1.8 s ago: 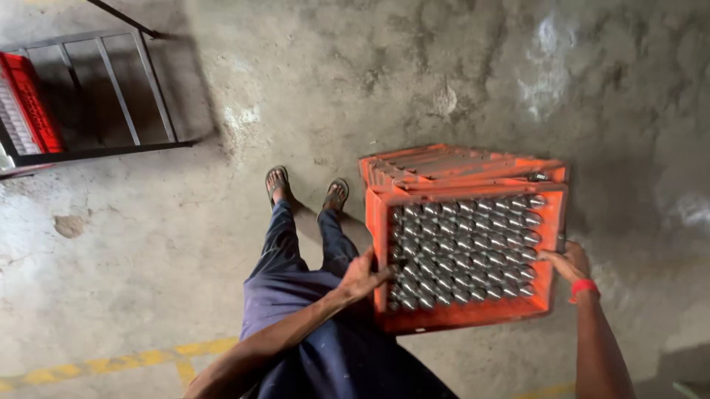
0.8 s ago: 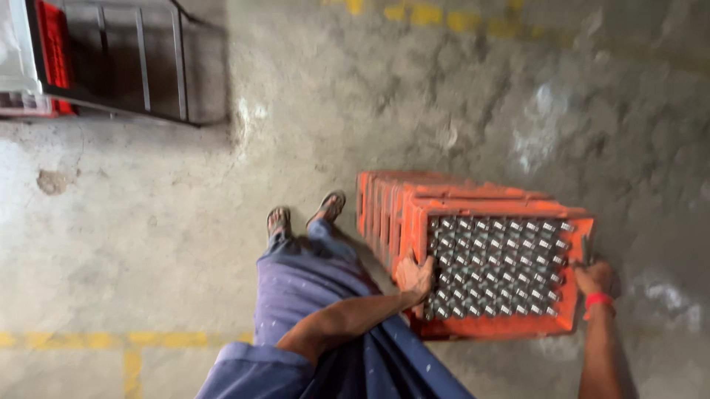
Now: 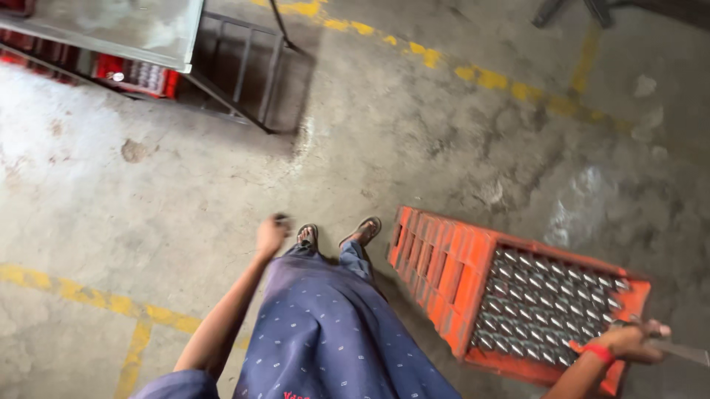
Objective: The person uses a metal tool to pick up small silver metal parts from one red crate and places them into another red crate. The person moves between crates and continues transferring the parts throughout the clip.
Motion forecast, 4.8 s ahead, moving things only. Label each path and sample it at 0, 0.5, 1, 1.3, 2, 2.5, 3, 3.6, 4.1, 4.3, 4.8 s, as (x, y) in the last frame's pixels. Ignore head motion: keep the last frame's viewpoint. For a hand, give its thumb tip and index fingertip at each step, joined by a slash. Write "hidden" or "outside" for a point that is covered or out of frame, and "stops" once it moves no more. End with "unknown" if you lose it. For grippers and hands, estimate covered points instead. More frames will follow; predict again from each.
metal tool with rod handle: (666, 346) (281, 213) (175, 138) (122, 36) outside (244, 27) (245, 17) outside (22, 59) outside outside
left hand: (294, 220)/(295, 217) (177, 193)/(205, 189) (96, 116)/(128, 95) (36, 79)/(39, 79) outside (93, 26)/outside (91, 13)/outside (11, 38)/(12, 39) (27, 191)/(36, 202) outside outside
right hand: (657, 312)/(645, 311) (265, 211)/(268, 217) (155, 147)/(168, 151) (85, 20)/(107, 52) outside (225, 25)/(244, 29) (228, 17)/(245, 24) outside outside/(12, 80) outside/(1, 105) outside

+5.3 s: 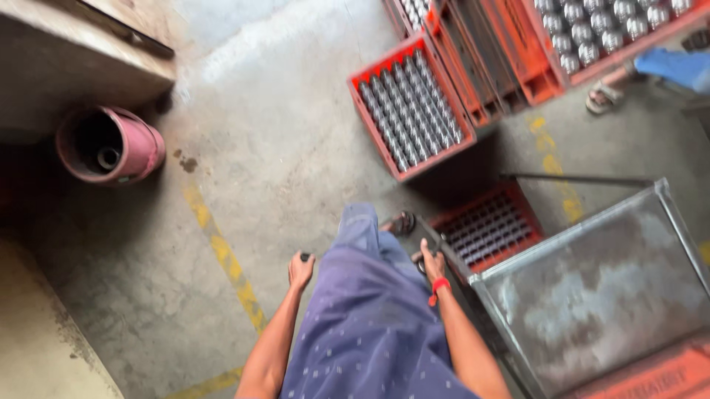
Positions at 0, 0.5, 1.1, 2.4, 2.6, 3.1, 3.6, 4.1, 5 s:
red crate full of silver cylinders: (410, 109) (410, 109) (402, 129) (368, 246) (431, 277) (550, 323) (644, 345) (658, 347) (658, 347)
metal tool with rod handle: (428, 254) (439, 190) hidden (420, 335) (472, 363) outside (484, 370) outside outside
left hand: (317, 246)/(312, 247) (340, 191)/(336, 190) (352, 154)/(350, 151) (326, 163)/(316, 168) (387, 194)/(378, 190) (603, 263)/(576, 238) outside (690, 313)/outside (563, 329)/(556, 311)
right hand: (419, 226)/(408, 249) (433, 166)/(428, 179) (399, 174)/(405, 179) (404, 326)/(409, 332) (452, 354)/(452, 361) (470, 378)/(463, 378) (500, 349)/(487, 341) outside outside

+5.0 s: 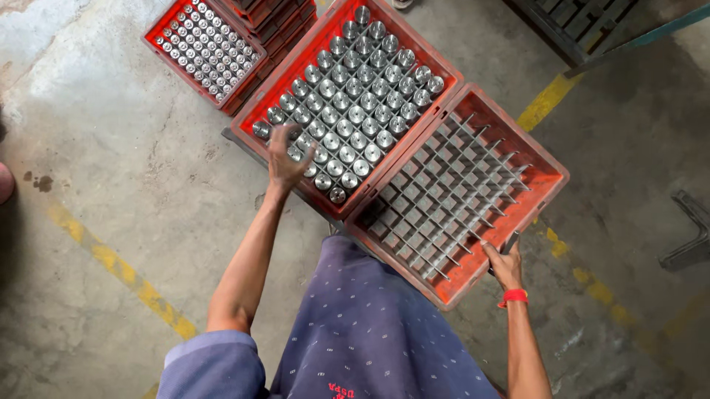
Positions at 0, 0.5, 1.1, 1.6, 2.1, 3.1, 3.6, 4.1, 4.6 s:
metal tool with rod handle: (506, 247) (513, 238) (516, 243) (516, 242) (541, 261) (392, 237) (419, 244) (443, 239) (447, 234)
silver cylindrical part: (337, 195) (337, 195) (337, 195) (337, 195) (337, 195) (337, 195) (342, 196) (391, 198) (401, 227)
left hand: (307, 139)/(292, 124) (256, 101)/(244, 101) (265, 101)/(252, 93) (265, 98)/(252, 92) (271, 116)/(264, 99) (339, 222)/(356, 208) (334, 216)/(350, 205) (397, 212)/(391, 210) (395, 234)/(395, 220)
right hand: (485, 241)/(505, 226) (493, 235)/(513, 216) (495, 240)/(508, 225) (494, 237)/(505, 224) (550, 252)/(547, 248) (373, 233)/(383, 216) (403, 246)/(412, 227) (423, 247)/(434, 224) (428, 236)/(434, 219)

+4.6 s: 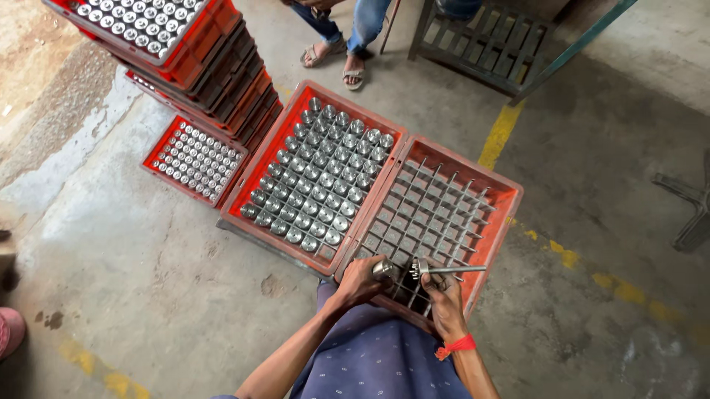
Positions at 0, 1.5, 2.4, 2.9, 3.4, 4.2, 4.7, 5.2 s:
metal tool with rod handle: (438, 269) (415, 271) (438, 287) (441, 287) (428, 286) (434, 289) (449, 291) (428, 290)
silver cylindrical part: (385, 270) (383, 274) (365, 274) (356, 275) stops
silver cylindrical part: (333, 237) (333, 237) (333, 237) (333, 237) (339, 229) (404, 300) (374, 290) (373, 284)
left hand: (389, 282)/(386, 268) (391, 291)/(392, 272) (359, 273)/(366, 263) (329, 247)/(333, 230) (354, 240)/(351, 239) (408, 318)/(407, 296) (364, 293)/(377, 284) (346, 239)/(343, 219)
right hand: (421, 276)/(423, 259) (394, 287)/(403, 262) (422, 291)/(427, 283) (424, 291)/(431, 277) (411, 295)/(416, 277) (418, 302)/(418, 284) (436, 298)/(441, 287) (414, 295)/(419, 284)

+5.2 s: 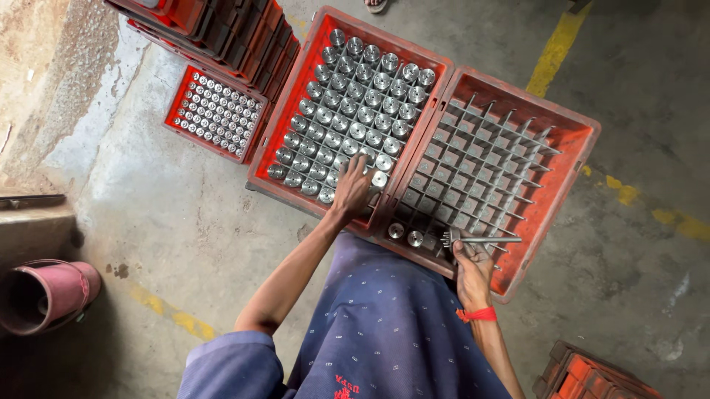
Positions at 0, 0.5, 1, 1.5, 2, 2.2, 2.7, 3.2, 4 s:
metal tool with rod handle: (472, 239) (472, 235) (489, 253) (512, 247) (483, 256) (478, 255) (478, 233) (491, 247) (495, 257)
silver cylindrical part: (378, 178) (405, 195) (457, 263) (445, 255) (434, 246) stops
silver cylindrical part: (384, 162) (384, 162) (384, 162) (384, 162) (384, 162) (385, 164) (423, 229) (458, 259) (452, 256)
left hand: (381, 190)/(377, 168) (424, 203)/(415, 202) (462, 276)/(462, 253) (424, 256)/(435, 246) (383, 173)/(377, 152) (387, 175)/(382, 153) (429, 236)/(426, 226) (456, 273)/(453, 251) (389, 157)/(380, 136)
right hand: (457, 245)/(461, 233) (454, 246)/(459, 230) (468, 272)/(473, 246) (496, 260)/(503, 244) (469, 264)/(476, 247) (464, 263)/(470, 247) (457, 247)/(462, 228) (476, 258)/(478, 240) (480, 263)/(486, 254)

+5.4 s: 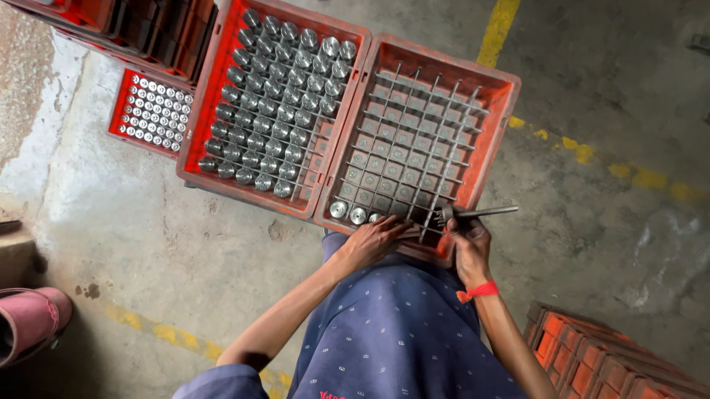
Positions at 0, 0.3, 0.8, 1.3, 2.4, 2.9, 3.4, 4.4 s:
metal tool with rod handle: (466, 214) (465, 225) (449, 230) (426, 212) (500, 228) (472, 246) (446, 242) (456, 202)
silver cylindrical part: (328, 106) (328, 106) (328, 106) (347, 161) hidden (434, 242) stops
silver cylindrical part: (334, 88) (334, 88) (334, 88) (334, 88) (334, 88) (334, 88) (314, 99) hidden
left hand: (397, 245)/(413, 223) (388, 224)/(399, 217) (339, 117)/(331, 95) (367, 169)/(356, 170) (407, 253)/(431, 232) (334, 121)/(329, 107) (325, 122)/(317, 101) (361, 220)/(359, 194)
right hand: (446, 224)/(450, 210) (449, 236)/(454, 222) (433, 239)/(440, 224) (410, 225)/(416, 207) (475, 236)/(484, 222) (454, 250)/(460, 240) (427, 247)/(435, 232) (440, 217)/(444, 200)

